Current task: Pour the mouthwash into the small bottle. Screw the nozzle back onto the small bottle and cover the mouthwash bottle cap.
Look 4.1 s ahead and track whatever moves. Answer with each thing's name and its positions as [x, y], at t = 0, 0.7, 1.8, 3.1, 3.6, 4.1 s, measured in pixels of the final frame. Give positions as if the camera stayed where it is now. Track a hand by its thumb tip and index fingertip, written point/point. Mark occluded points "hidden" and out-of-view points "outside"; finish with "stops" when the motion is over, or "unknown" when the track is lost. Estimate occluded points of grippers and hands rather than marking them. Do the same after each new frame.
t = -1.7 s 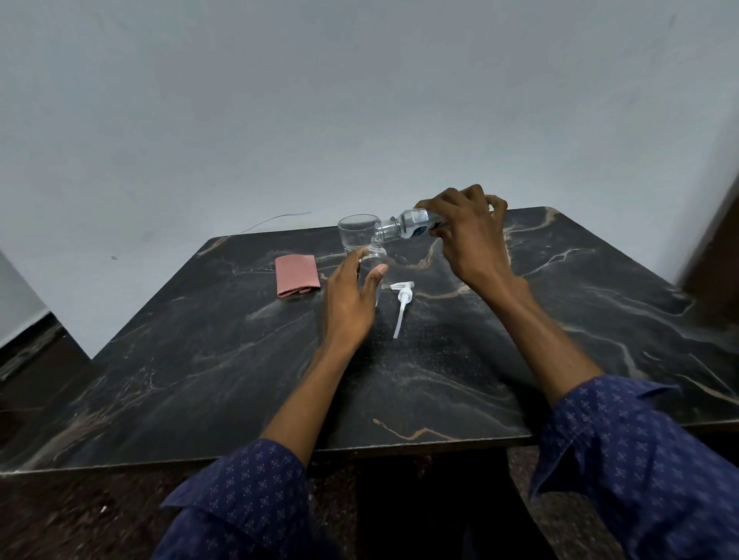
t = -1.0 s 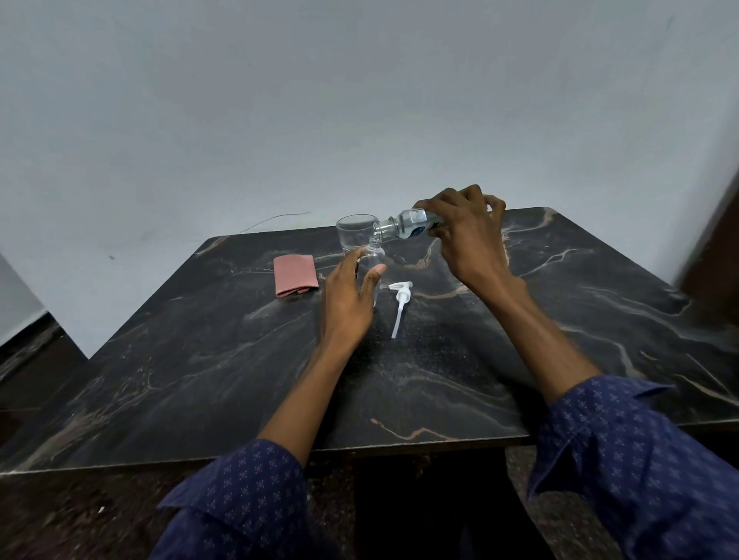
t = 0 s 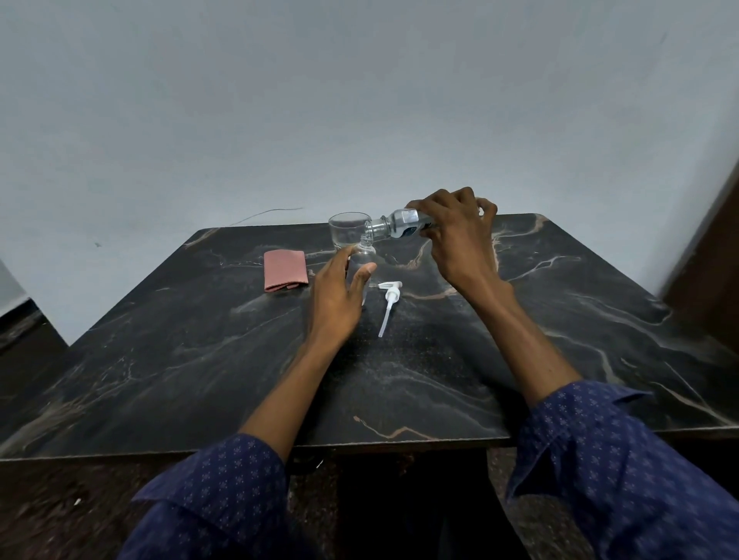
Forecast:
Listerine mouthwash bottle: [423, 219] [421, 222] [427, 240] stops
white pump nozzle: [391, 296] [391, 296] [391, 296] [390, 270] [388, 180] [380, 179]
right hand: [429, 228]/[414, 203] [427, 232]/[413, 206] [425, 248]/[438, 229] [385, 272]/[394, 267] [392, 178]/[392, 172] [383, 180]/[385, 171]

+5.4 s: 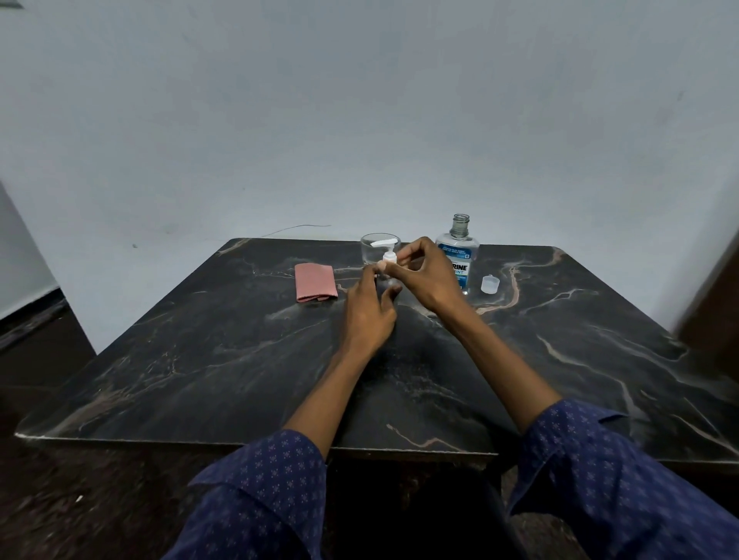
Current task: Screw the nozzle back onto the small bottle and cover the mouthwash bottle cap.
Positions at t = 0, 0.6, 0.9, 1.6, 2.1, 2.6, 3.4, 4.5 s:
Listerine mouthwash bottle: [457, 259] [457, 259] [457, 259] [457, 259] [457, 259] [469, 257] [486, 261] [499, 267]
translucent mouthwash cap: [490, 284] [490, 284] [490, 284] [493, 283] [495, 283] [509, 229] [490, 214] [501, 228]
left hand: [391, 289]/[385, 271] [393, 289]/[388, 268] [395, 291]/[383, 273] [438, 277]/[422, 247] [492, 268]/[439, 225] [483, 259]/[447, 230] [505, 266]/[464, 235] [522, 269]/[477, 238]
right hand: [382, 262]/[399, 256] [385, 261]/[382, 256] [381, 263]/[389, 257] [474, 231]/[473, 241] [492, 289]/[483, 265] [504, 221]/[519, 224] [494, 215]/[487, 202] [494, 211]/[519, 242]

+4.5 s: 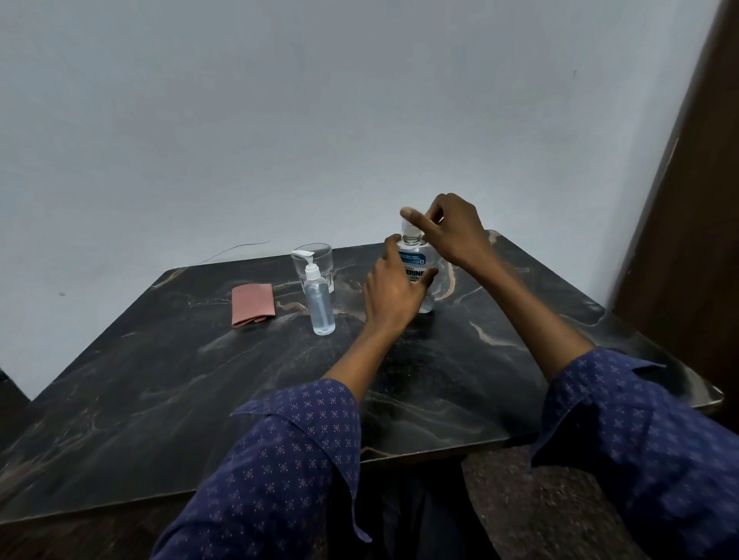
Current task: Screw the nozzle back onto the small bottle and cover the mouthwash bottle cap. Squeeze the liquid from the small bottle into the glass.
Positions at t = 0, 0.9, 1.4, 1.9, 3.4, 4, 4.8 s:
Listerine mouthwash bottle: [417, 263] [416, 264] [415, 265] [405, 272] stops
small clear bottle: [319, 305] [319, 305] [319, 305] [319, 305] [341, 296] [334, 288] [337, 287]
white pump nozzle: [309, 266] [309, 266] [309, 266] [309, 266] [341, 249] [310, 269] [317, 274]
clear drinking glass: [319, 263] [319, 263] [319, 263] [319, 263] [305, 294] [305, 308] [305, 307]
left hand: [440, 262]/[397, 237] [437, 264]/[395, 241] [432, 267]/[395, 240] [377, 265]/[373, 235] [316, 299]/[288, 285] [317, 312]/[300, 288] [316, 316]/[294, 293]
right hand: [403, 210]/[435, 236] [401, 221]/[417, 215] [402, 227]/[405, 217] [402, 220]/[406, 204] [333, 280]/[340, 225] [313, 283]/[298, 248] [315, 284]/[312, 267]

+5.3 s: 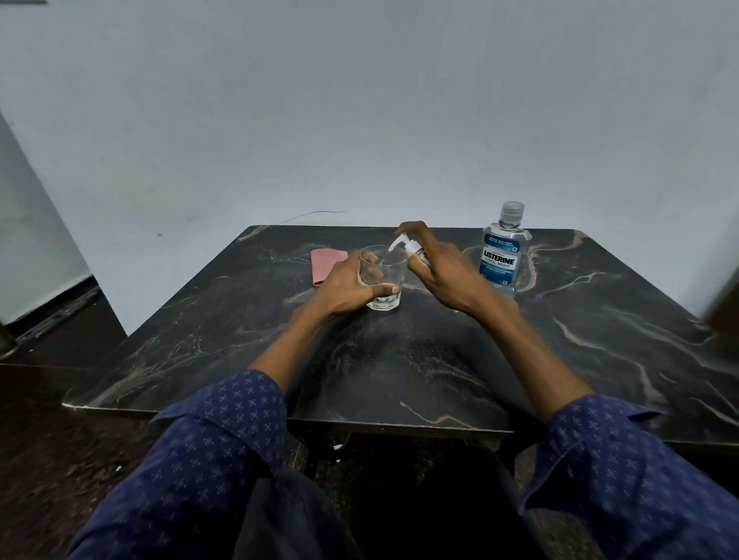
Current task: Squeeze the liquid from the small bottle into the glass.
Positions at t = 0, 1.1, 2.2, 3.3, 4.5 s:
white pump nozzle: [408, 244] [407, 245] [408, 247] [435, 222] [424, 229]
clear drinking glass: [382, 277] [382, 278] [382, 278] [385, 263] [370, 247]
left hand: [399, 287]/[377, 262] [399, 290]/[377, 263] [398, 291]/[377, 265] [400, 275]/[375, 253] [427, 256]/[404, 240]
right hand: [407, 253]/[401, 236] [408, 254]/[400, 234] [408, 258]/[399, 236] [426, 241]/[434, 224] [492, 233]/[497, 228]

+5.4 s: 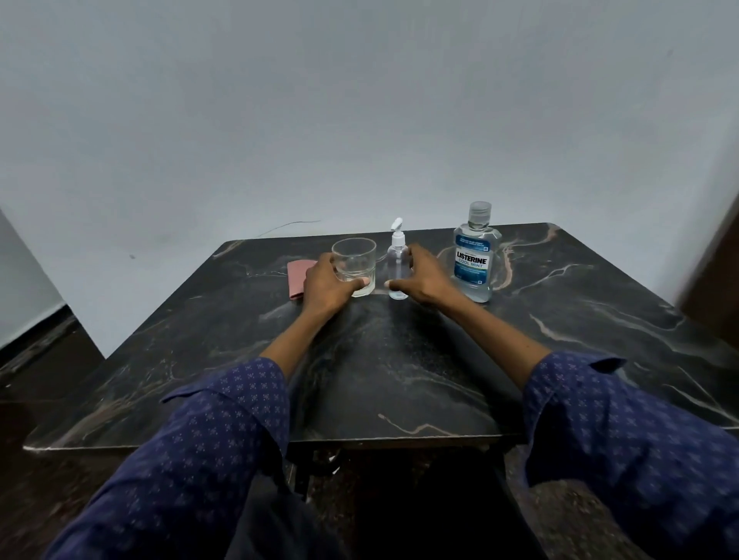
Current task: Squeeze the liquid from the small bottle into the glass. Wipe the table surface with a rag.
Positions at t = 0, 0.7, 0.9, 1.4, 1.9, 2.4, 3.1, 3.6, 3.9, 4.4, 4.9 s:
Listerine mouthwash bottle: [475, 256] [475, 256] [475, 256] [475, 256] [478, 256] [475, 239] [464, 232] stops
small clear bottle: [398, 271] [399, 250] stops
white pump nozzle: [397, 233] [400, 215] stops
translucent mouthwash cap: [479, 212] [479, 212] [479, 212] [479, 212] [479, 211] [474, 200] [468, 194] stops
clear drinking glass: [354, 266] [366, 249] stops
folded pink rag: [299, 278] [299, 278] [299, 278] [299, 278] [299, 278] [299, 278] [299, 278] [303, 276] [305, 274] [279, 313] [280, 313]
left hand: [366, 283]/[340, 261] [377, 264]/[351, 246] [378, 264]/[353, 245] [372, 266]/[351, 243] [447, 273]/[434, 254] [443, 273]/[452, 256] [441, 270]/[444, 257] [311, 279]/[321, 267] [255, 298]/[271, 280] [238, 311]/[255, 298] [230, 318]/[245, 319]
right hand: [389, 285]/[401, 259] [395, 266]/[407, 249] [397, 263]/[408, 249] [408, 283]/[412, 258] [474, 272]/[505, 255] [478, 267]/[482, 247] [478, 261]/[488, 243] [345, 273]/[341, 273] [291, 297]/[297, 279] [270, 338]/[284, 341] [247, 345]/[252, 316]

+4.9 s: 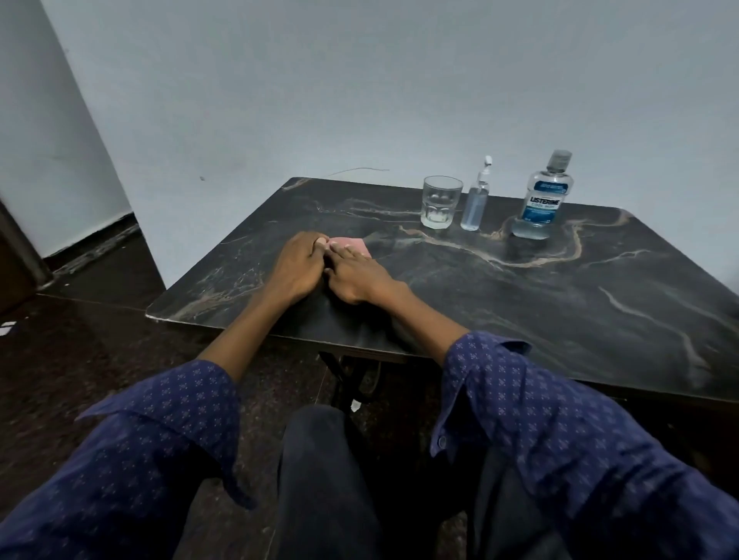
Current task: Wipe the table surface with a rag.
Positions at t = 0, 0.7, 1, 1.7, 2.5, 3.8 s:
folded pink rag: [350, 249] [538, 255] [449, 256] [628, 271] [402, 277] [384, 237]
left hand: [314, 242]/[325, 246] [402, 241]/[399, 258] [397, 227]/[399, 239] [406, 234]/[407, 255] [393, 223]/[399, 239] [366, 225]/[375, 241]
right hand: [327, 269]/[330, 245] [512, 265]/[524, 252] [423, 273]/[434, 253] [605, 273]/[622, 267] [386, 301]/[385, 272] [364, 252]/[367, 233]

